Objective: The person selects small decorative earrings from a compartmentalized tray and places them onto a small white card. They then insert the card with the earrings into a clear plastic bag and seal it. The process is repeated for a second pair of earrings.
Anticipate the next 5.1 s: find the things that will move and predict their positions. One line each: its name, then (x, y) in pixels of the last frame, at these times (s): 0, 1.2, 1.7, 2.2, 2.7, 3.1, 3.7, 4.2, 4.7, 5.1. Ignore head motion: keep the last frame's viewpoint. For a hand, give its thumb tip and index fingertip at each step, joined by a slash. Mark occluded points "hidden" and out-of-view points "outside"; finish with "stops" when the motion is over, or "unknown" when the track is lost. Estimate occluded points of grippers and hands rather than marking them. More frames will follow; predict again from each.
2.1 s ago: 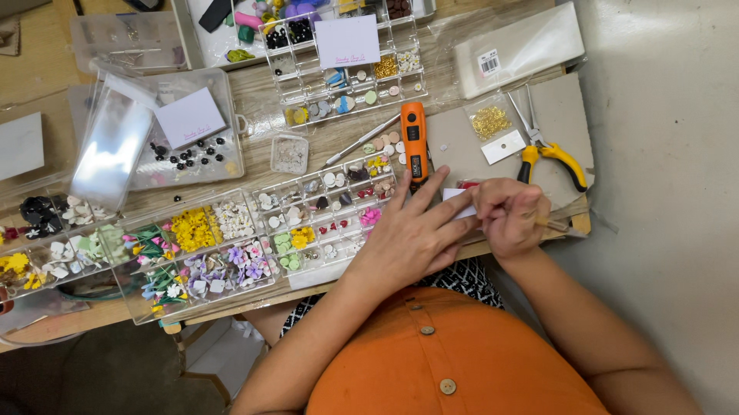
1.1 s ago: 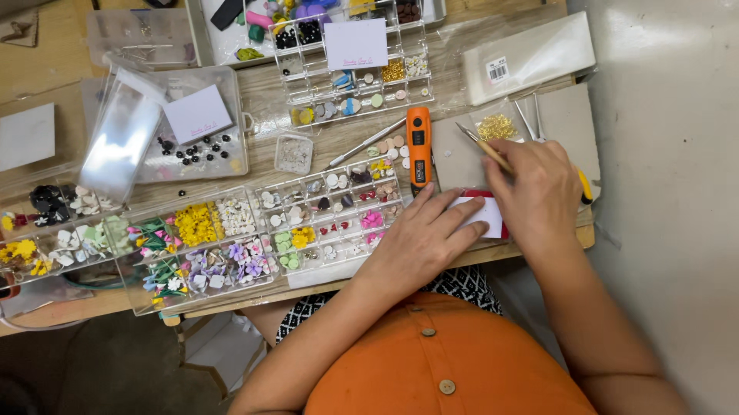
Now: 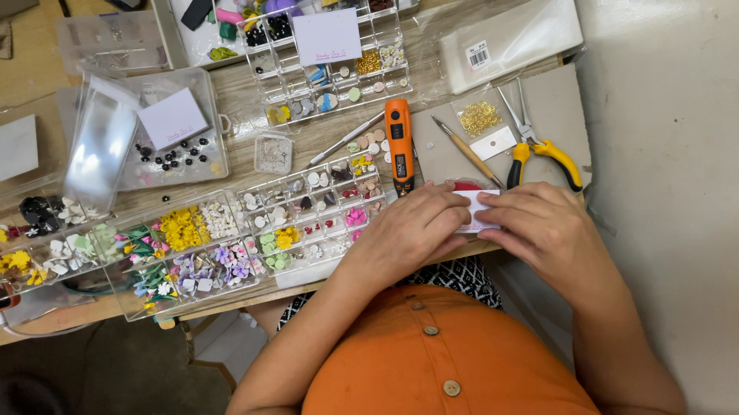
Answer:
small white earring card: (475, 211) (368, 248) (295, 280) (257, 270) (251, 249) (249, 224) (278, 223) (286, 217) (279, 234) (236, 211)
white dangle earring: hidden hidden hidden hidden hidden (333, 207) (317, 223) (300, 231) (305, 228) (224, 221)
left hand: (469, 239)/(461, 219) (344, 245)/(340, 239) (267, 292)/(263, 285) (241, 273)/(236, 272) (234, 258)/(229, 257) (232, 236)/(241, 222) (284, 235)/(280, 228) (272, 235)/(269, 205) (284, 244)/(279, 217) (219, 227)/(218, 206)
right hand: (483, 234)/(480, 217) (376, 276)/(370, 261) (309, 270)/(311, 260) (323, 186)/(324, 181) (316, 177)/(324, 174) (332, 185)/(331, 192) (330, 231)/(326, 206) (311, 230)/(304, 217) (317, 228)/(317, 203) (327, 174)/(322, 170)

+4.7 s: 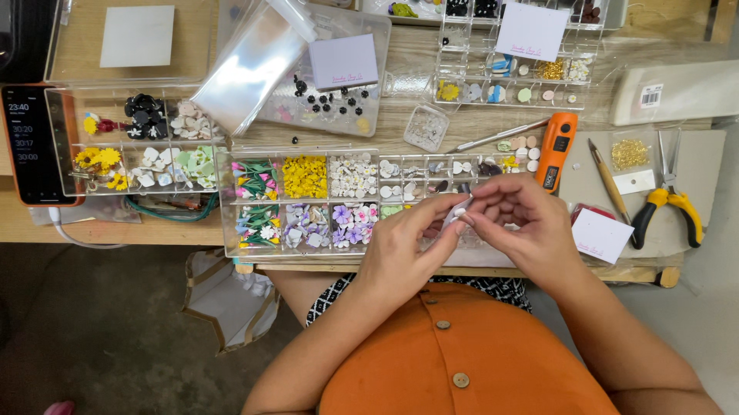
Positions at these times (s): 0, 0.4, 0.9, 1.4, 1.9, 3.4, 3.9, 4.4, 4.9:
small white earring card: (457, 213) (418, 178) (417, 172) (415, 175) (418, 180) (422, 189) (426, 197) (426, 198) (438, 200)
white dangle earring: (458, 213) (401, 185) (402, 179) (400, 182) (403, 187) (408, 194) (410, 200) (408, 200) (418, 200)
white dangle earring: hidden hidden hidden hidden hidden hidden hidden (478, 171) (499, 188)
left hand: (460, 225)/(463, 197) (395, 189)/(398, 168) (396, 181)/(398, 164) (397, 185)/(398, 172) (399, 190)/(401, 177) (402, 197)/(402, 178) (398, 197)/(406, 177) (391, 192)/(404, 180) (432, 207)/(421, 189)
right hand: (473, 216)/(481, 192) (495, 166)/(493, 161) (470, 168)/(472, 165) (472, 180)/(478, 174) (471, 184)/(474, 164) (470, 171)/(472, 169) (468, 171)/(475, 171) (491, 171)/(489, 173) (514, 205)/(501, 180)

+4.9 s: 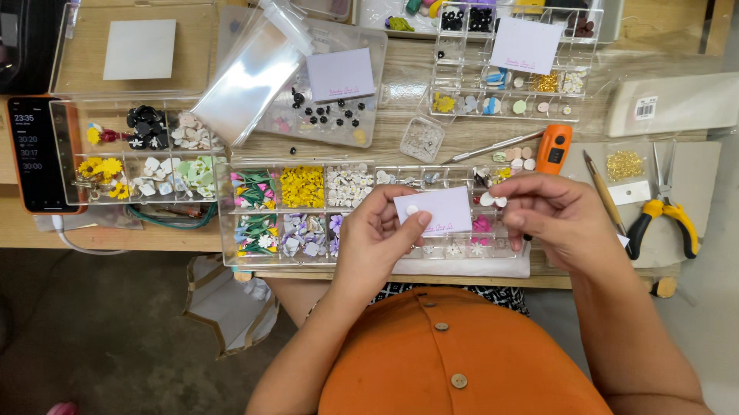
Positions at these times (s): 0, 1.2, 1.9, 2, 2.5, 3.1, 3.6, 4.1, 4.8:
small white earring card: (433, 212) (459, 225) (456, 222) (457, 222) (464, 237) (454, 225) (454, 230) (464, 241) (382, 227)
white dangle earring: (413, 212) (444, 233) (440, 225) (441, 225) (449, 238) (436, 229) (438, 235) (446, 245) hidden
white dangle earring: (493, 201) (473, 224) (472, 222) (472, 223) (476, 235) (466, 225) (469, 229) (481, 243) hidden
left hand: (426, 219)/(416, 200) (455, 237)/(453, 215) (428, 212)/(446, 196) (426, 213)/(449, 197) (439, 222)/(460, 212) (422, 216)/(442, 201) (422, 221)/(446, 205) (436, 233)/(455, 215) (397, 231)/(391, 214)
right hand: (508, 217)/(495, 192) (483, 224)/(501, 200) (504, 214)/(503, 189) (500, 213)/(498, 195) (477, 220)/(481, 209) (478, 233)/(492, 200) (467, 238)/(482, 219) (505, 248)/(508, 220) (445, 201)/(445, 188)

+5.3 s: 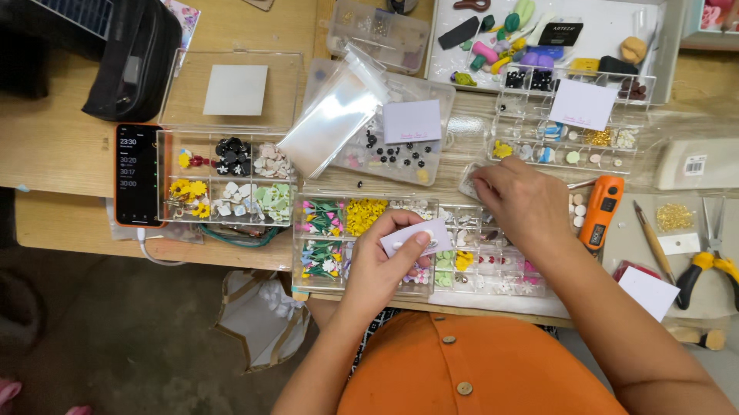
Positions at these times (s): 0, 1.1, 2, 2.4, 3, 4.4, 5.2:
small white earring card: (416, 240) (459, 256) (475, 280) (472, 278) (470, 266) (519, 281) (541, 310)
left hand: (425, 239)/(423, 229) (472, 265)/(468, 253) (490, 290)/(486, 279) (485, 286)/(477, 275) (477, 272)/(466, 262) (492, 282)/(488, 273) (515, 305)/(510, 293)
right hand: (476, 180)/(479, 179) (501, 230)/(498, 230) (498, 270)/(497, 268) (494, 276)/(492, 273) (489, 267)/(483, 264) (507, 254)/(503, 253) (524, 281)/(518, 283)

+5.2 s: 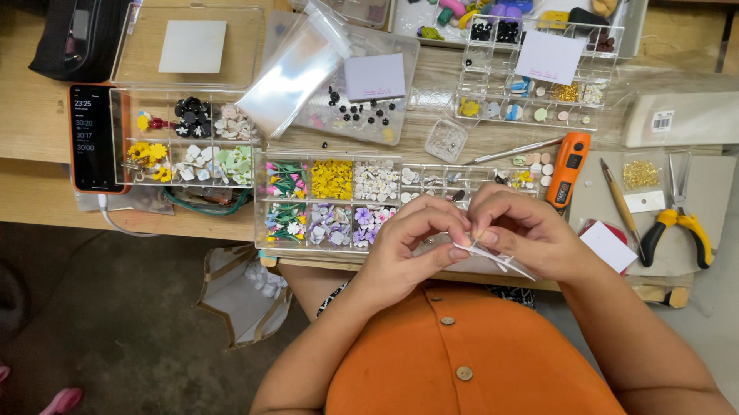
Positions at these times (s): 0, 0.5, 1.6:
small white earring card: (494, 257) (485, 257) (469, 220)
left hand: (466, 251)/(462, 241) (456, 244)/(453, 236) (442, 212)/(437, 200)
right hand: (480, 231)/(476, 234) (470, 237)/(466, 234) (506, 220)/(498, 196)

